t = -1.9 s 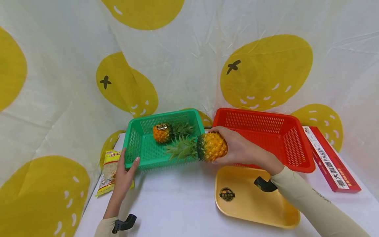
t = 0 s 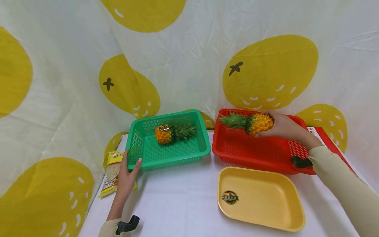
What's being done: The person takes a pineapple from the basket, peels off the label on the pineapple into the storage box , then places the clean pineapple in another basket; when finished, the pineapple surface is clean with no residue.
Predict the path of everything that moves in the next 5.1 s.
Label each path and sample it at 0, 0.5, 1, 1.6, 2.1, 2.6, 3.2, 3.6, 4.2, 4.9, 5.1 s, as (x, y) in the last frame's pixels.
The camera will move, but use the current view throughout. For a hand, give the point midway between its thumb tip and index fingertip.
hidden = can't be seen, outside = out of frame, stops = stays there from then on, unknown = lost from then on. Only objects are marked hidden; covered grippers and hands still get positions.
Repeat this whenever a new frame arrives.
small yellow pineapple: (255, 124) (256, 128) (255, 131) (254, 133) (254, 135) (254, 131) stops
right hand: (263, 125) (265, 130) (264, 131) (265, 133) (265, 131) (259, 126) (239, 127) (221, 123) (193, 123) (183, 127) (182, 129)

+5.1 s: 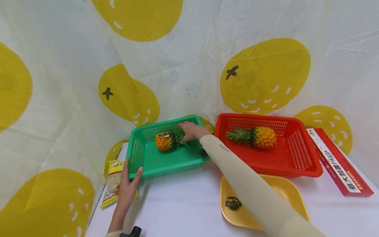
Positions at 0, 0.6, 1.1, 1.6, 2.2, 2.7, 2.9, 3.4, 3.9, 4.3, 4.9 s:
black and gold label sticker: (164, 135) (164, 135) (164, 135) (164, 135) (163, 135) (162, 134) (161, 131) (162, 127) (163, 128) (162, 131) (163, 136)

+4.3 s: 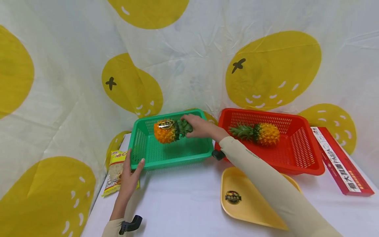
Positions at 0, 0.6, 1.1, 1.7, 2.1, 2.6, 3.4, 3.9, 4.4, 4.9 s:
small orange pineapple: (170, 131) (172, 136) (174, 144) (171, 158) (171, 167) (172, 179) (177, 188) stops
black and gold label sticker: (165, 124) (167, 130) (170, 138) (166, 152) (166, 162) (168, 172) (171, 182) stops
right hand: (186, 128) (190, 133) (193, 140) (191, 153) (191, 161) (192, 173) (195, 182) (196, 182) (194, 184) (194, 187)

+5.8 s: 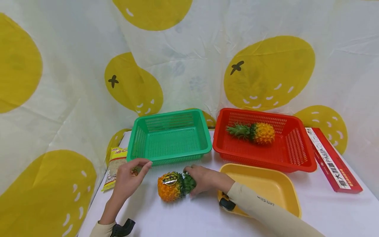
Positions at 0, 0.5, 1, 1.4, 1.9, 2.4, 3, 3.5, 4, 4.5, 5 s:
left hand: (154, 165) (170, 175) (176, 179) (179, 183) stops
right hand: (190, 186) (190, 186) (191, 184) (192, 183) (189, 180) (182, 176) (179, 179) stops

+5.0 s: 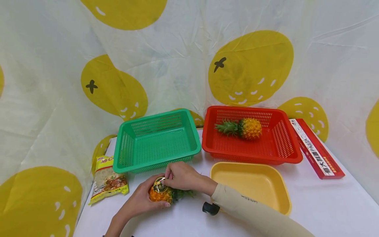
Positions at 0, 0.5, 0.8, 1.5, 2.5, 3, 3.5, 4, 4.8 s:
black and gold label sticker: (160, 185) (166, 178) (181, 172) (215, 176) (226, 181) stops
right hand: (168, 183) (174, 178) (189, 171) (222, 175) (235, 178) (231, 177) (216, 173) (204, 175) (182, 183)

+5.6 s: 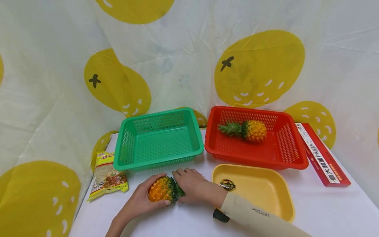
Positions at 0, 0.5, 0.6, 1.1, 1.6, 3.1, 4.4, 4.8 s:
small orange pineapple: (166, 190) (166, 189) (166, 190) (166, 190) (166, 191) (162, 188) (203, 137) (217, 131)
left hand: (171, 188) (171, 188) (170, 188) (147, 171) (126, 154) (125, 154) unknown
right hand: (178, 189) (180, 191) (180, 191) (180, 191) (180, 191) (178, 186) (216, 142) (230, 137)

